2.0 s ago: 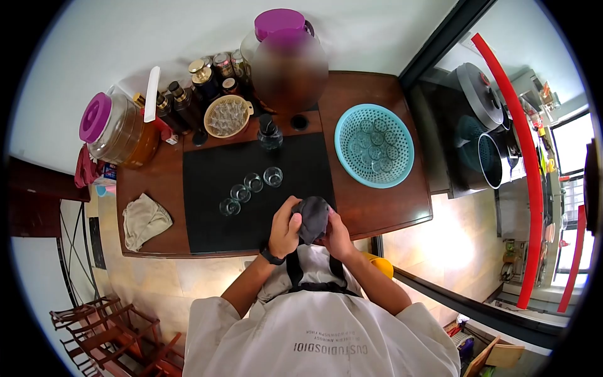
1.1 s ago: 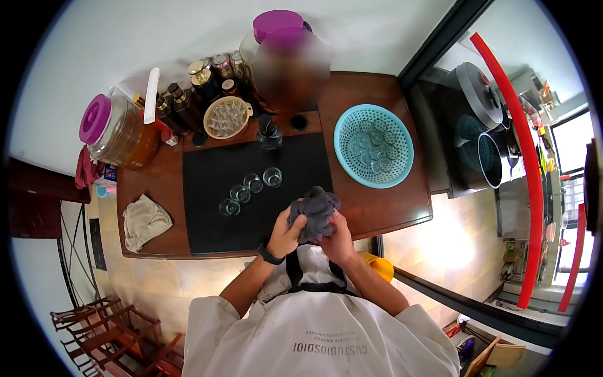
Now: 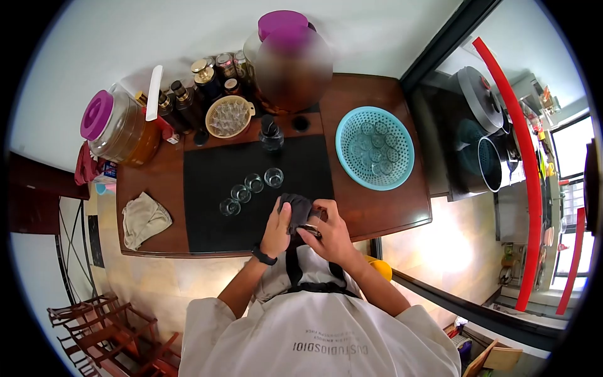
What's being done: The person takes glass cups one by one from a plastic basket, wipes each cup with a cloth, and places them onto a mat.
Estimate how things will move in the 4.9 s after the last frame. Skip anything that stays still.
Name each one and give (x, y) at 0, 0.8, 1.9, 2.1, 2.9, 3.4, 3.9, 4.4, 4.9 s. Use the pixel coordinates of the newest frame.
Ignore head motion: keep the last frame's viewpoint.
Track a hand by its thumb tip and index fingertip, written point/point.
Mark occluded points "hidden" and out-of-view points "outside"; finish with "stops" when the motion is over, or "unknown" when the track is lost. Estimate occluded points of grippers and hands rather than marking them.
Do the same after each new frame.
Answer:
dark grey cloth: (296, 209) (301, 211) (302, 208) (298, 210) (271, 231) (279, 224) (277, 217) (299, 224) (297, 215)
clear glass cup: (312, 224) (312, 219) (310, 220) (306, 219) (304, 183) (293, 175) stops
clear glass cup: hidden hidden hidden hidden hidden (368, 158) (362, 166) (335, 223) (314, 232)
left hand: (284, 202)/(297, 201) (303, 212)/(296, 201) (289, 197)/(291, 207) (286, 199)/(286, 209) (255, 215)/(268, 223) (261, 215)/(276, 211) (266, 223)/(275, 205) (300, 239)/(290, 197) (288, 221)/(299, 199)
right hand: (300, 234)/(305, 224) (315, 215)/(304, 222) (300, 232)/(306, 225) (296, 232)/(302, 226) (303, 192)/(302, 186) (362, 162)/(370, 151) (363, 168)/(364, 165) (350, 227)/(344, 227) (315, 254)/(316, 244)

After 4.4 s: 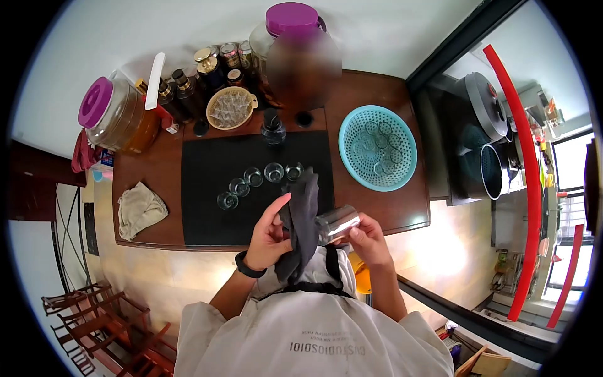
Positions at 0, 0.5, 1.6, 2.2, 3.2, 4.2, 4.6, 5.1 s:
dark grey cloth: (300, 224) (298, 215) (308, 224) (304, 229) (330, 207) (331, 192) (329, 192) (315, 191)
clear glass cup: (336, 224) (315, 233) (322, 225) (323, 222) (329, 230) (323, 217) (323, 216) (319, 211)
left hand: (300, 239)/(291, 196) (289, 221)/(301, 198) (302, 211)/(314, 209) (303, 202)/(318, 209) (302, 205)/(316, 196) (322, 214)/(318, 173) (318, 199)/(313, 182) (308, 196)/(302, 184)
right hand: (351, 229)/(345, 228) (315, 256)/(317, 246) (310, 234)/(327, 212) (314, 228)/(327, 210) (325, 230)/(334, 214) (335, 207)/(317, 211) (313, 221)/(328, 206) (308, 218)/(325, 202)

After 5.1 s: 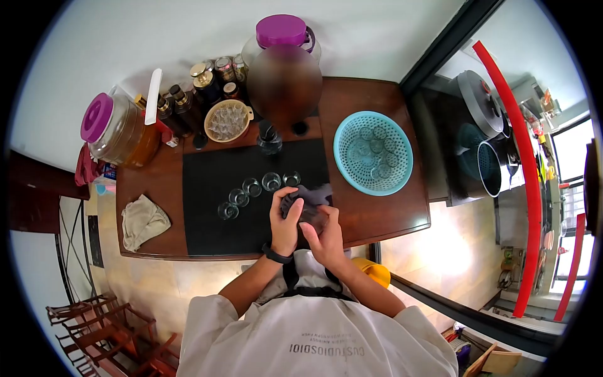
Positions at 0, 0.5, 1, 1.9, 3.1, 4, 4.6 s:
dark grey cloth: (309, 198) (308, 201) (315, 202) (300, 216) (288, 212) stops
clear glass cup: (314, 218) (314, 222) (314, 222) (315, 229) (306, 228) (308, 229) (314, 223)
left hand: (302, 203)/(296, 192) (303, 209)/(293, 190) (313, 214)/(300, 191) (309, 239)/(312, 205) (300, 219)/(298, 208) (299, 232)/(295, 210) (305, 224)/(290, 197)
right hand: (304, 225)/(320, 209) (306, 229)/(320, 214) (303, 235)/(321, 212) (305, 250)/(315, 218) (309, 225)/(306, 226) (308, 232)/(305, 219) (310, 227)/(312, 212)

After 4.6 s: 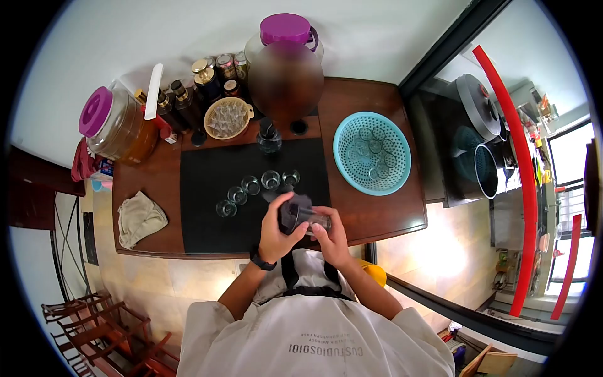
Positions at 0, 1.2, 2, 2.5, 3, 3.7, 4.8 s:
dark grey cloth: (292, 207) (306, 222) (309, 216) (305, 218) (303, 215) (304, 216) (304, 205)
left hand: (306, 222)/(291, 195) (317, 230)/(313, 194) (319, 224)/(321, 198) (317, 221)/(318, 206) (317, 215)/(312, 208) (312, 213)/(312, 206) (300, 217)/(288, 196)
right hand: (311, 225)/(313, 211) (320, 218)/(322, 212) (329, 210)/(321, 209) (324, 215)/(319, 215) (321, 223)/(320, 215) (309, 239)/(321, 216) (302, 237)/(314, 209)

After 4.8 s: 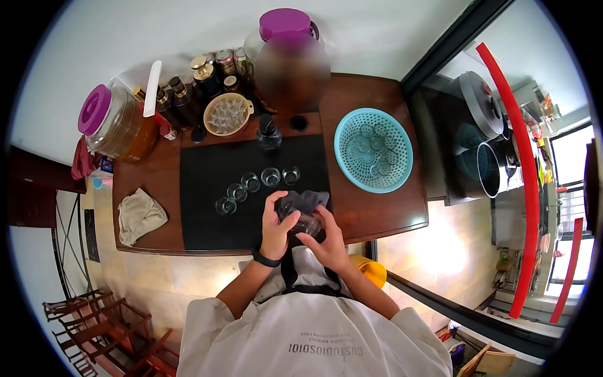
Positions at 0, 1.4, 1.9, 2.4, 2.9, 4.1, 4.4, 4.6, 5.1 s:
dark grey cloth: (303, 203) (286, 219) (284, 218) (302, 198) (306, 216) (301, 213) (308, 214) (313, 223) (307, 213)
clear glass cup: (307, 224) (318, 180) stops
clear glass cup: hidden (376, 167) (371, 176) (326, 218) (318, 223) (326, 229) (319, 223) (322, 225) (315, 218)
left hand: (299, 215)/(288, 193) (270, 208)/(275, 204) (266, 210)/(274, 198) (316, 237)/(317, 197) (311, 223)/(315, 192) (321, 242)/(326, 223) (310, 212)/(316, 202) (315, 222)/(319, 207) (305, 204)/(309, 195)
right hand: (302, 236)/(313, 207) (367, 171)/(373, 161) (374, 178)/(381, 174) (317, 227)/(328, 199) (307, 233)/(320, 204) (319, 229)/(328, 217) (308, 231)/(322, 216) (306, 234)/(325, 215) (305, 223)/(322, 206)

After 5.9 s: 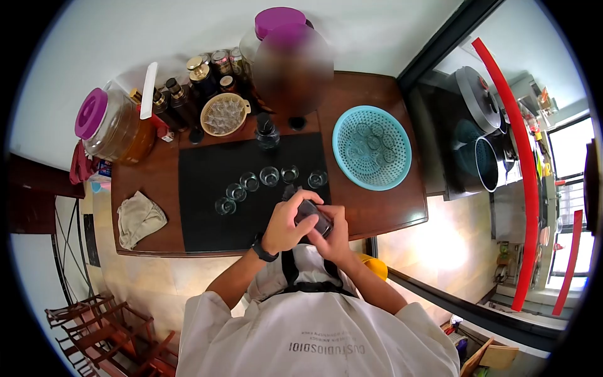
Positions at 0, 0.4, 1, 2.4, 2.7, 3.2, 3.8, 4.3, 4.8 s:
dark grey cloth: (303, 209) (306, 212) (305, 198) (299, 202) (307, 207) (300, 213) (306, 229) (302, 211) (286, 207)
clear glass cup: (318, 221) (314, 222) (306, 222) (293, 220) (288, 215) (304, 213) (311, 229) (316, 217) (310, 205)
left hand: (314, 213)/(316, 202) (308, 212)/(314, 199) (270, 206)/(292, 187) (296, 220)/(282, 196) (303, 224)/(286, 190) (314, 223)/(295, 188) (316, 250)/(319, 208) (310, 236)/(298, 197) (284, 232)/(279, 196)
right hand: (302, 230)/(317, 212) (323, 212)/(309, 220) (301, 237)/(315, 211) (310, 224)/(292, 225) (306, 225)/(290, 238) (317, 227)/(320, 223) (322, 241)/(322, 240) (315, 232)/(324, 226) (310, 221)/(321, 218)

